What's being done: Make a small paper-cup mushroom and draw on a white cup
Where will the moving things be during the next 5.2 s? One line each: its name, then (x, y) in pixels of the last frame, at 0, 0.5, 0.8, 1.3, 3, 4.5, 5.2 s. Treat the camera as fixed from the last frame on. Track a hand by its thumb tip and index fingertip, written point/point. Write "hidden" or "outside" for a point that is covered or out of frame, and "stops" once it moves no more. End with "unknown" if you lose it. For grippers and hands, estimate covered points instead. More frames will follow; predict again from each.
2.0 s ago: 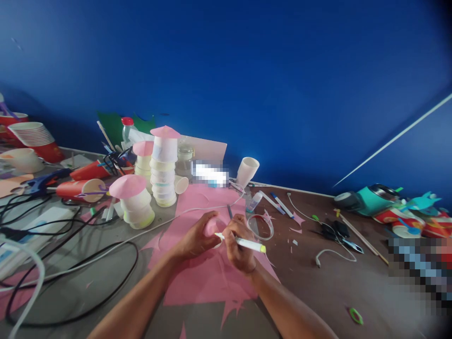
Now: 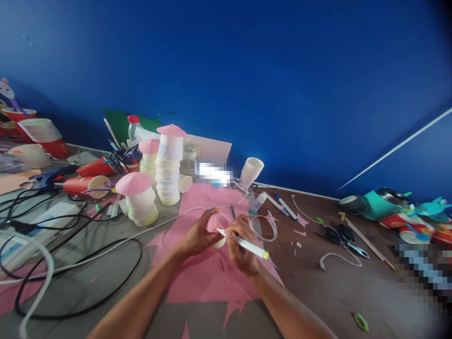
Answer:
white marker with yellow end: (243, 243) (239, 243) (246, 241) (244, 241) (240, 227) (224, 229) (221, 229)
left hand: (221, 234)/(219, 211) (225, 233)/(220, 211) (223, 233)/(219, 211) (223, 232)/(219, 211) (216, 233)/(203, 199) (211, 231)/(200, 199) (208, 234)/(201, 202)
right hand: (229, 228)/(226, 239) (225, 229)/(223, 239) (233, 226)/(229, 237) (231, 227)/(228, 237) (230, 217)/(229, 207) (210, 226)/(214, 206) (210, 223)/(207, 209)

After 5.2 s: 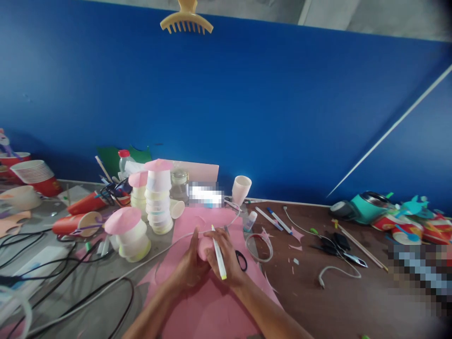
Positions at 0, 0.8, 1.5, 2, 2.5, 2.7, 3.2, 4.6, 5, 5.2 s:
white marker with yellow end: (219, 252) (220, 255) (219, 259) (218, 257) (219, 256) (219, 256) (218, 256) (226, 254) (225, 258) (224, 260)
left hand: (207, 260)/(197, 224) (209, 260)/(201, 225) (210, 263)/(201, 227) (213, 263)/(204, 227) (214, 264)/(206, 228) (208, 257)/(204, 226) (207, 239)/(206, 228) (208, 240)/(213, 236) stops

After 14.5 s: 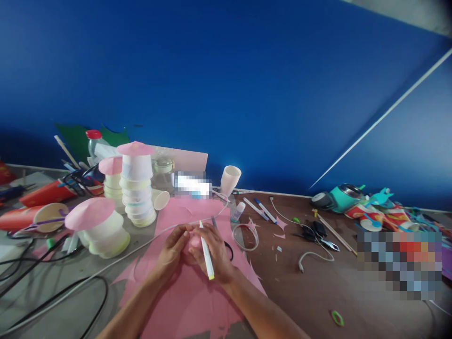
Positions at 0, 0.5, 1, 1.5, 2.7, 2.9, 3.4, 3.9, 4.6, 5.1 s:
right hand: (192, 247)/(190, 232) (190, 247)/(188, 230) (190, 247)/(188, 229) (190, 247)/(188, 231) (191, 247)/(190, 230) (191, 247)/(190, 232) (194, 247)/(193, 232) (192, 247)/(192, 231) (197, 249)/(199, 228) (197, 248)/(196, 232)

